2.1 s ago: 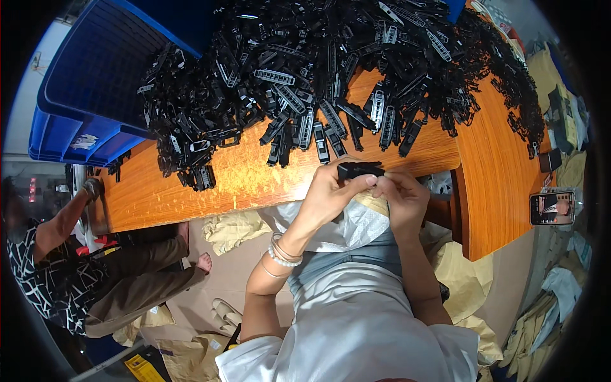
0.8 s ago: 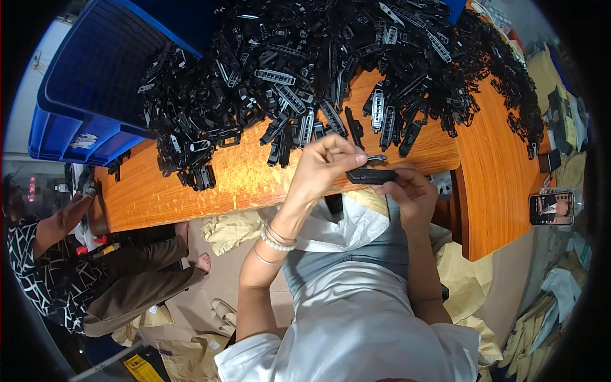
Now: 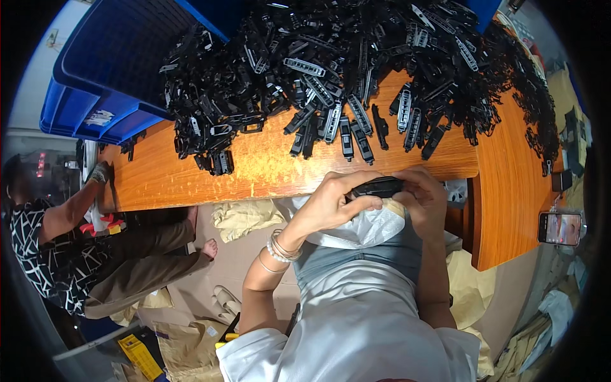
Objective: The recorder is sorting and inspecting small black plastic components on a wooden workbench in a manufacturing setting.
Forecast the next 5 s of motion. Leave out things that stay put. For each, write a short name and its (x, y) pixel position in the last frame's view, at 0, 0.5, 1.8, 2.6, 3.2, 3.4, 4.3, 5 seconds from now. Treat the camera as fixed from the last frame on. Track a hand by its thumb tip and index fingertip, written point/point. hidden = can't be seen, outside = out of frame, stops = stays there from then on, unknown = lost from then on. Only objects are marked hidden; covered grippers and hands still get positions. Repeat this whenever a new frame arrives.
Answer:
black plastic shell: hidden hidden (270, 108) (368, 190) (416, 178) (411, 181) (409, 155) (399, 162)
small black plastic insert: hidden hidden (471, 154) (373, 186) hidden hidden hidden hidden
left hand: (376, 200)/(383, 183) (276, 118)/(274, 109) (271, 110)/(263, 106) (362, 173)/(380, 180) (393, 78)/(392, 79) (399, 68)/(398, 73) (386, 134)/(390, 151) (381, 140)/(386, 168)
right hand: (397, 195)/(396, 175) (379, 203)/(372, 196) (467, 157)/(471, 153) (380, 199)/(377, 190) (428, 186)/(424, 177) (420, 190)/(419, 184) (423, 158)/(420, 160) (414, 164)/(411, 165)

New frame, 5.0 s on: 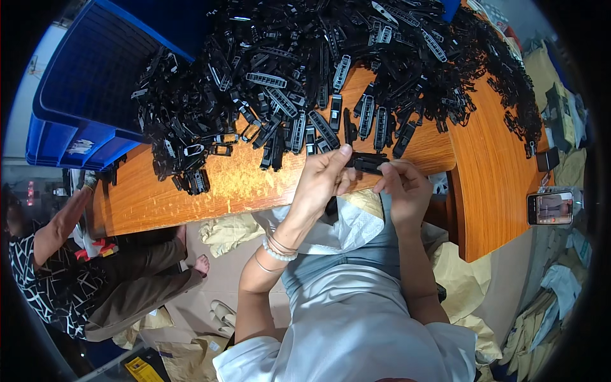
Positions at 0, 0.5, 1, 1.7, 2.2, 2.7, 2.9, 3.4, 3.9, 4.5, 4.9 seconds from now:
black plastic shell: (368, 165) (355, 185) (371, 190) (349, 201) (340, 208) hidden hidden hidden hidden hidden hidden
flat black plastic plate: (365, 157) (355, 180) hidden hidden hidden hidden hidden hidden hidden hidden hidden
long black plastic strip: (326, 153) (326, 153) (344, 161) (342, 191) (331, 206) hidden hidden hidden hidden hidden hidden
black plastic shell: hidden hidden hidden hidden hidden hidden hidden (268, 145) (357, 200) (363, 188) (400, 169)
small black plastic insert: hidden hidden hidden hidden hidden hidden hidden (439, 140) (364, 194) hidden hidden
left hand: (347, 145)/(355, 173) (361, 185)/(359, 197) (331, 163)/(332, 150) (349, 215)/(349, 185) (339, 219)/(342, 191) (254, 143)/(254, 139) (247, 136)/(245, 133) (273, 155)/(262, 136) (348, 184)/(368, 178) (351, 172)/(366, 171) (349, 92)/(348, 88)
right hand: (385, 165)/(382, 166) (376, 185)/(374, 175) (388, 191)/(382, 181) (362, 206)/(365, 190) (363, 209)/(354, 188) (348, 215)/(342, 207) (379, 190)/(375, 185) (442, 150)/(447, 147) (384, 190)/(376, 190) (370, 199)/(369, 188) (409, 183)/(408, 171)

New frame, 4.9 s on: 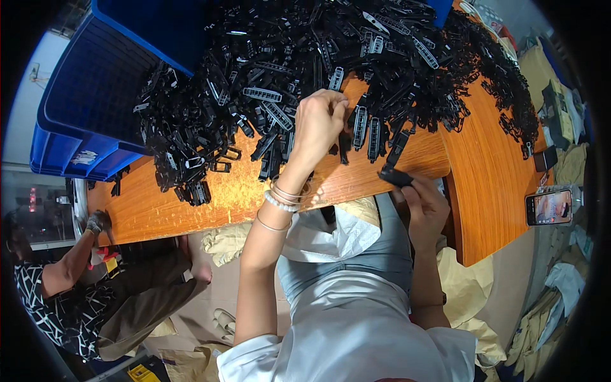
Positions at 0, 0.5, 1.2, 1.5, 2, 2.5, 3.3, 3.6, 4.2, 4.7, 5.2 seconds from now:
black plastic shell: (395, 178) (383, 187) (369, 176) (366, 177) (353, 190) (364, 190) (350, 202) (338, 205) hidden hidden hidden
flat black plastic plate: hidden hidden (350, 167) (355, 170) (352, 186) hidden hidden hidden hidden hidden hidden
long black plastic strip: (322, 138) (322, 138) (322, 138) (322, 138) (322, 138) (321, 133) (345, 193) (335, 199) hidden hidden hidden
black plastic shell: hidden hidden (230, 153) (230, 153) (230, 153) (230, 153) (230, 153) (230, 153) (232, 144) (341, 184) (355, 193)
small black plastic insert: hidden hidden hidden hidden hidden hidden hidden hidden (441, 126) (405, 157) (358, 190)
left hand: (343, 103)/(342, 99) (346, 72)/(343, 71) (338, 160)/(348, 162) (338, 159)/(346, 185) (361, 194)/(359, 198) (320, 142)/(323, 130) (344, 212)/(349, 187) (334, 211)/(341, 196) (230, 153)/(228, 145) (344, 195)/(340, 174) (353, 207)/(354, 184)
right hand: (403, 191)/(403, 179) (394, 196)/(394, 189) (382, 180)/(382, 176) (379, 180)/(380, 175) (369, 195)/(370, 184) (379, 194)/(376, 184) (370, 206)/(361, 183) (364, 204)/(355, 191) (438, 129)/(441, 125) (406, 166)/(407, 146) (368, 204)/(362, 192)

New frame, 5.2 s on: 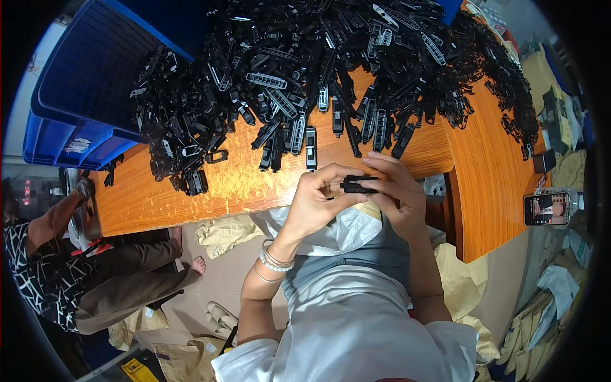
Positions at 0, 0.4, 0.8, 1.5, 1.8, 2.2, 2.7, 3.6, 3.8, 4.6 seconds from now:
black plastic shell: (360, 184) (368, 180) (373, 180) (389, 176) (391, 171) (373, 162) (357, 174) (374, 181) (367, 187) (363, 199)
small black plastic insert: (363, 181) (371, 179) (375, 179) hidden hidden hidden hidden hidden hidden hidden
flat black plastic plate: hidden hidden hidden hidden hidden (360, 144) (356, 168) hidden hidden hidden
long black plastic strip: (353, 138) (353, 138) (353, 138) (353, 138) (353, 138) (353, 138) (353, 138) (355, 152) (359, 171) (361, 194)
left hand: (357, 199)/(359, 175) (368, 195)/(370, 172) (374, 192)/(374, 169) (347, 68)/(344, 65) (347, 80)/(342, 75) (345, 138)/(345, 138) (365, 174)/(364, 180) (346, 157)/(340, 156) (354, 173)/(355, 165) (357, 210)/(358, 183)
right hand: (373, 196)/(367, 183) (387, 189)/(383, 179) (389, 186)/(385, 178) (399, 185)/(395, 175) (399, 183)/(394, 174) (388, 167)/(386, 160) (378, 178)/(377, 169) (389, 183)/(388, 172) (380, 191)/(380, 176) (376, 201)/(371, 182)

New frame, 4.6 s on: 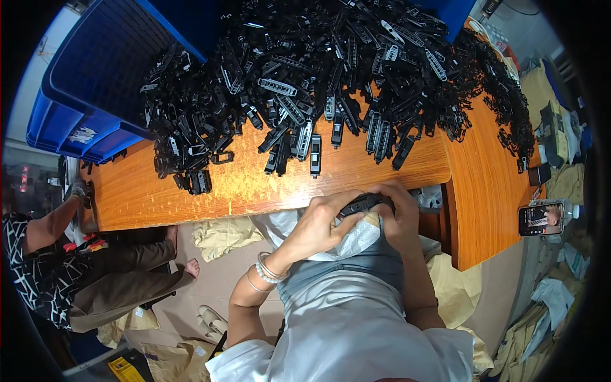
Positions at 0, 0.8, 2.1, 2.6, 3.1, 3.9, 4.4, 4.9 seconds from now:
black plastic shell: (222, 158) (222, 158) (355, 177) (357, 193) (410, 170) (394, 162) (373, 174) (384, 185)
small black plastic insert: hidden hidden (383, 170) (362, 190) hidden hidden hidden hidden
flat black plastic plate: hidden hidden hidden hidden hidden (370, 152) (372, 169) (383, 182)
left hand: (357, 216)/(359, 190) (238, 170)/(236, 163) (346, 164)/(364, 164) (357, 172)/(370, 188) (343, 35)/(341, 34) (368, 162)/(371, 155) (371, 184)/(374, 179) (387, 186)/(387, 193)
right hand: (375, 208)/(372, 189) (365, 212)/(355, 208) (400, 167)/(397, 162) (377, 197)/(372, 191) (424, 178)/(417, 174) (412, 164)/(402, 163) (390, 182)/(389, 179) (397, 195)/(396, 183)

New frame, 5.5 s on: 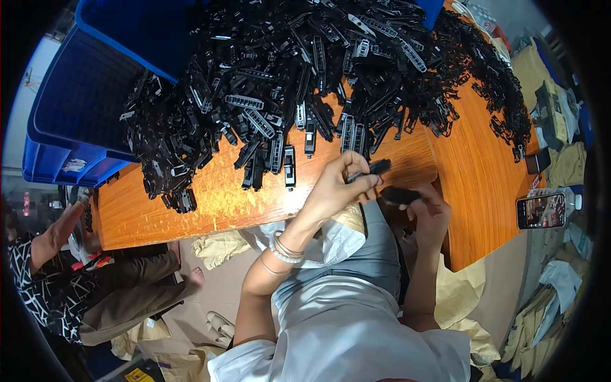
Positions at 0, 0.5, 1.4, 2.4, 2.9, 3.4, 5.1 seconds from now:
black plastic shell: (401, 196) (359, 207) hidden hidden hidden hidden hidden
long black plastic strip: (372, 170) (353, 193) hidden hidden hidden hidden hidden
black plastic shell: hidden hidden hidden (268, 190) (312, 220) (322, 214) (373, 177)
small black plastic insert: hidden hidden hidden (339, 172) (317, 213) hidden hidden
left hand: (371, 169)/(368, 171) (356, 218)/(354, 194) (205, 169)/(199, 157) (271, 198)/(264, 178) (299, 206)/(329, 198) (315, 201)/(340, 196) (289, 34)/(287, 25)
right hand: (413, 198)/(410, 189) (373, 213)/(375, 195) (328, 228)/(321, 222) (351, 177)/(346, 171) (329, 216)/(321, 212) (339, 210)/(331, 206) (382, 186)/(380, 180)

